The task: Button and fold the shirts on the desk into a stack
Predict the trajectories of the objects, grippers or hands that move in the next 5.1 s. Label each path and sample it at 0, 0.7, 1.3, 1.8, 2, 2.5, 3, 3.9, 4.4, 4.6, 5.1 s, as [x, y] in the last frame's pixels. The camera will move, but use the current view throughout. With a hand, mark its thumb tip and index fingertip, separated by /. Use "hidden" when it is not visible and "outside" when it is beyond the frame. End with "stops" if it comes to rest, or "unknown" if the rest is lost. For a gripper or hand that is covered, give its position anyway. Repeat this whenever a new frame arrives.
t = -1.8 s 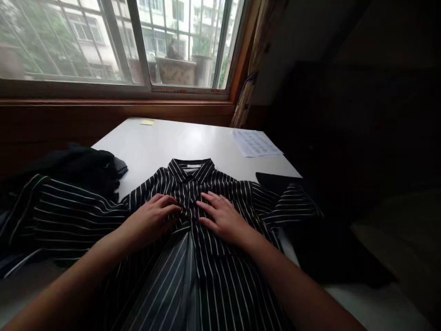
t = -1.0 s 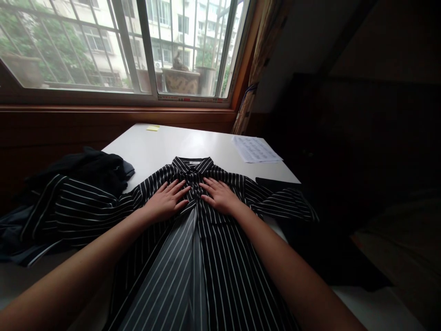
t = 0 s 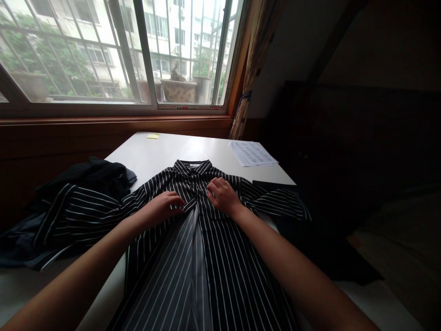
black shirt with white stripes: [198, 215] [197, 215] [199, 217] [201, 220] [200, 222] [200, 225] stops
left hand: [183, 211]/[185, 208] [184, 216]/[188, 218] [190, 215]/[190, 216] [199, 215]/[197, 214] [200, 217]/[199, 210] [201, 219]/[205, 211] [199, 219]/[202, 216] [201, 220]/[202, 219] [200, 223]/[202, 212] stops
right hand: [208, 192]/[206, 191] [201, 225]/[205, 224] [207, 218]/[207, 222] [208, 214]/[208, 216] [204, 216]/[204, 218] [200, 227]/[206, 215] [205, 223]/[207, 214] [207, 220]/[204, 222] [207, 214]/[206, 217] stops

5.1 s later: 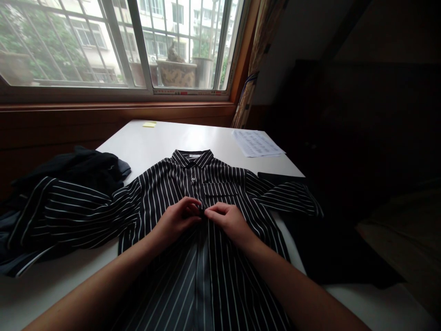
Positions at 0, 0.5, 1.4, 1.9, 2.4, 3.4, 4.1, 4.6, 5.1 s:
left hand: [200, 219]/[201, 207] [200, 220]/[203, 203] [199, 219]/[199, 207] [199, 217]/[200, 212] [198, 216]/[198, 215] stops

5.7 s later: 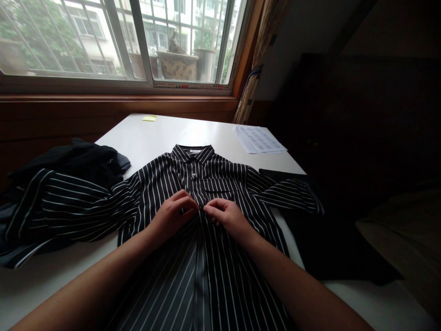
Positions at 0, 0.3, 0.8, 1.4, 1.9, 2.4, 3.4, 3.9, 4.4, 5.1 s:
left hand: [196, 209]/[198, 211] [196, 210]/[201, 208] [197, 209]/[201, 206] [198, 211]/[202, 205] [197, 209]/[200, 202] [197, 209]/[200, 202] [196, 210]/[203, 209] stops

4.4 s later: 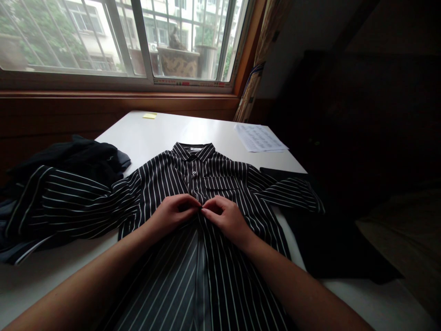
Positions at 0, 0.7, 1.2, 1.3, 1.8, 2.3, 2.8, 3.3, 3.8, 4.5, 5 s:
black shirt with white stripes: [201, 218] [201, 217] [200, 217] [200, 217] [200, 215] [199, 214] [200, 209] [199, 195] [199, 192] [199, 195] [203, 198]
left hand: [197, 210]/[201, 208] [199, 211]/[200, 207] [199, 211]/[200, 205] [199, 210]/[200, 204] [194, 213]/[198, 210] [186, 205]/[191, 196] [188, 204]/[195, 193] [187, 187]/[193, 177] [181, 192]/[185, 188] [181, 204]/[181, 206] [198, 198]/[197, 200]
right hand: [203, 211]/[203, 210] [204, 208]/[203, 210] [204, 207]/[203, 211] [205, 207]/[203, 210] [214, 201]/[211, 200] [215, 212]/[210, 199] [210, 205]/[208, 188] [209, 189]/[208, 175] [212, 185]/[209, 172] [204, 219]/[209, 215] [201, 212]/[207, 208]

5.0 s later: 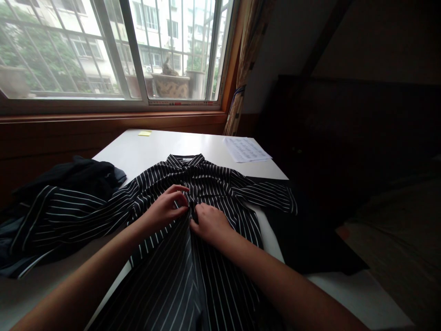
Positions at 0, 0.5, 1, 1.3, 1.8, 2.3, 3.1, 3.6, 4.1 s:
black shirt with white stripes: [192, 207] [196, 210] [199, 211] [200, 212] [200, 212] stops
left hand: [187, 207]/[187, 209] [192, 210]/[191, 208] [196, 216]/[197, 212] [197, 219]/[200, 211] [197, 221]/[197, 210] [197, 220]/[196, 214] [197, 219]/[201, 209] [196, 218]/[197, 215] [194, 215]/[197, 214]
right hand: [191, 220]/[197, 216] [202, 214]/[200, 216] [203, 211]/[201, 212] [203, 214]/[201, 215] [203, 216]/[200, 214] [202, 215]/[199, 214] [203, 212]/[199, 217] [201, 215]/[198, 214] [201, 217]/[199, 216]

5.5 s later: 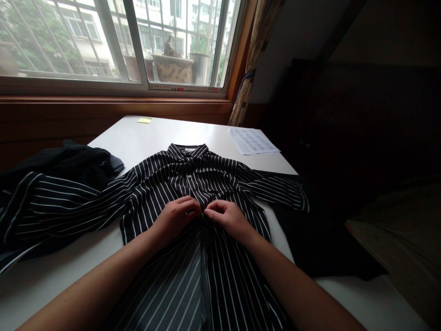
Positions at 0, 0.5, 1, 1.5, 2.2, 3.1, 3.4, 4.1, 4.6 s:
left hand: [200, 212]/[201, 215] [200, 213]/[201, 215] [199, 213]/[201, 215] [196, 209]/[198, 212] [197, 211]/[201, 207] [194, 209]/[197, 211] [192, 210]/[198, 206] stops

